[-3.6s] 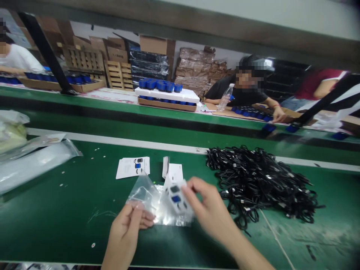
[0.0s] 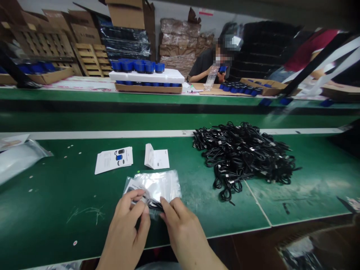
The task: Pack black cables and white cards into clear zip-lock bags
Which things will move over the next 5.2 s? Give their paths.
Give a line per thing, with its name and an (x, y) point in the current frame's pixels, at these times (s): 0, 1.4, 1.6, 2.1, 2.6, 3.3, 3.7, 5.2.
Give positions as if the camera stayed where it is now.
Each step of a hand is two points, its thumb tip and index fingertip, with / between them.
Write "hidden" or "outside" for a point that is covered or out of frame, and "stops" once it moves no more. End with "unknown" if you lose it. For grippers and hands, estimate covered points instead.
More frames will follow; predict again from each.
clear zip-lock bag: (141, 197) (150, 199) (151, 195) (148, 194) (148, 195) (149, 207) (152, 208) (154, 223)
white printed card: (138, 194) (148, 197) (150, 193) (147, 191) (146, 192) (147, 205) (150, 206) (154, 226)
coiled black cable: (154, 204) (157, 205) (159, 204) (155, 201) (154, 202) (149, 209) (151, 213) (156, 225)
left hand: (146, 208)/(148, 215) (147, 221)/(152, 228) (150, 215)/(155, 223) (156, 211)/(159, 221) (154, 215)/(159, 221) (130, 204)/(137, 193) (132, 208)/(146, 207) (140, 213)/(144, 219)
right hand: (165, 211)/(159, 199) (165, 212)/(162, 205) (169, 215)/(163, 212) (171, 210)/(165, 209) (170, 208)/(163, 207) (170, 210)/(172, 218) (177, 210)/(171, 215) (169, 211)/(168, 223)

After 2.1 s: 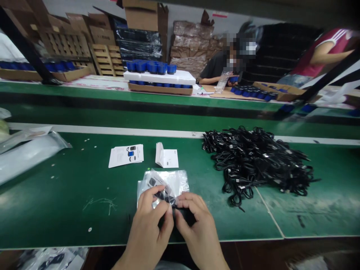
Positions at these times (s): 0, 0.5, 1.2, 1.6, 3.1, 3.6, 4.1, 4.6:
clear zip-lock bag: (159, 191) (159, 191) (161, 203) (164, 204) (166, 218) (165, 217) (166, 220) (165, 229)
white printed card: (157, 187) (158, 188) (159, 201) (162, 202) (166, 221) (165, 220) (167, 223) (165, 232)
coiled black cable: (166, 198) (165, 199) (162, 205) (164, 209) (169, 221) (167, 219) (167, 223) (164, 236)
left hand: (166, 208)/(168, 218) (165, 212)/(169, 218) (144, 198)/(149, 189) (147, 202)/(158, 203) (153, 208)/(156, 214) (153, 207)/(157, 213) (169, 213)/(171, 214) (161, 211)/(169, 219)
right hand: (180, 208)/(175, 207) (180, 206)/(174, 205) (182, 208)/(183, 216) (188, 209)/(183, 213) (181, 209)/(180, 220) (177, 207)/(174, 212) (175, 205)/(170, 207) (173, 212)/(165, 216)

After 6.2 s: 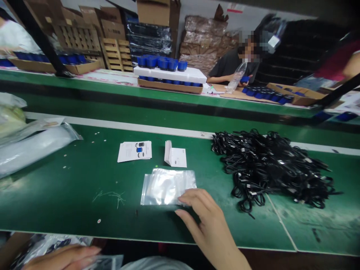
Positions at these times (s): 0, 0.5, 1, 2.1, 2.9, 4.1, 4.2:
clear zip-lock bag: (170, 187) (172, 189) (162, 202) (158, 196) (167, 189) (162, 189) (161, 188)
white printed card: hidden hidden hidden hidden hidden (181, 154) (195, 167)
right hand: (179, 210)/(176, 204) (179, 205)/(168, 201) (170, 222)/(160, 221) (169, 212)/(186, 206) (178, 209)/(167, 210) (185, 150)/(184, 155) (196, 162)/(197, 173)

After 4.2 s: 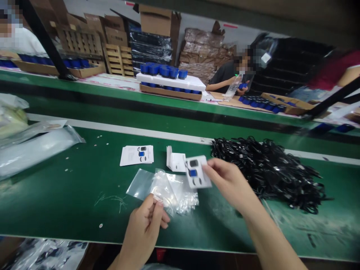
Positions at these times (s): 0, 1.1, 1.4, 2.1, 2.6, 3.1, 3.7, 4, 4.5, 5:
clear zip-lock bag: (164, 192) (165, 193) (166, 196) (157, 212) (163, 195) (162, 195) (161, 195) (161, 197) (172, 192) (176, 223)
white printed card: (197, 172) (176, 234) (178, 223) (162, 214) (160, 192) (159, 191) (159, 193) (159, 194) (172, 189) (176, 223)
coiled black cable: hidden hidden hidden hidden hidden (269, 189) (183, 213) (177, 208) (173, 201) (175, 224)
left hand: (162, 200)/(164, 214) (159, 201)/(158, 218) (164, 207)/(166, 222) (170, 231)/(176, 235) (172, 207)/(171, 213) (174, 203)/(171, 213) (172, 204)/(171, 216) (167, 211)/(170, 216) (172, 220)/(178, 229) (184, 234)/(181, 207)
right hand: (198, 167)/(199, 177) (188, 235)/(176, 237) (189, 229)/(180, 231) (183, 217)/(180, 206) (226, 202)/(215, 192) (268, 192)/(264, 174) (189, 221)/(184, 214) (182, 218)/(179, 202) (187, 213)/(186, 212) (181, 220)/(176, 221)

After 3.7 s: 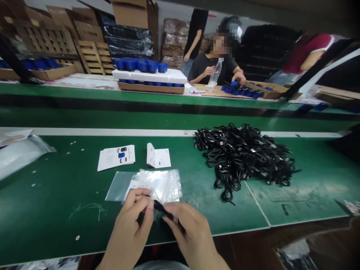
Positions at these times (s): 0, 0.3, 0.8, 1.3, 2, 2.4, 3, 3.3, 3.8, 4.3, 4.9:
clear zip-lock bag: (141, 195) (141, 197) (151, 190) (155, 221) (157, 226) (162, 225) (164, 228) (160, 229) (150, 235) (158, 237) (84, 266)
white printed card: (138, 194) (139, 194) (151, 187) (155, 221) (157, 228) (162, 228) (164, 231) (159, 233) (150, 239) (158, 240) (83, 267)
coiled black cable: (162, 209) (155, 205) (152, 199) (154, 222) (159, 229) (163, 228) (165, 230) (160, 233) (150, 238) (159, 240) (84, 269)
left hand: (151, 202)/(153, 214) (147, 210)/(152, 214) (151, 218)/(158, 226) (164, 230)/(161, 204) (149, 208)/(153, 213) (148, 214)/(147, 227) (152, 218)/(153, 227) (149, 210)/(153, 219) (139, 213)/(146, 216) (153, 217)/(155, 228) unknown
right hand: (169, 216)/(163, 210) (162, 214)/(157, 199) (166, 209)/(165, 208) (159, 217)/(152, 219) (168, 207)/(168, 219) (170, 205)/(172, 217) (170, 210)/(172, 223) (162, 215)/(163, 220) (156, 221)/(145, 224) (161, 214)/(161, 226) (148, 221)/(149, 197)

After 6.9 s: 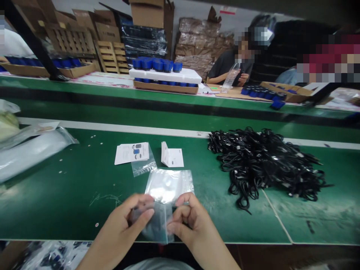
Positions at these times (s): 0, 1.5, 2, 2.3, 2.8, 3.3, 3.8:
clear zip-lock bag: (155, 221) (144, 207) (151, 209) (146, 204) (144, 204) (125, 189) (132, 175)
white printed card: hidden hidden hidden hidden (170, 155) (180, 179) (147, 223)
left hand: (150, 206)/(148, 203) (154, 221)/(153, 234) (148, 221)/(145, 242) (144, 211)/(138, 231) (144, 208)/(137, 230) (126, 198)/(133, 209) (123, 192)/(130, 198)
right hand: (166, 225)/(177, 209) (161, 235)/(149, 212) (169, 212)/(167, 224) (167, 192)/(168, 198) (164, 147)/(164, 147) (178, 170)/(182, 184) (144, 236)/(157, 201)

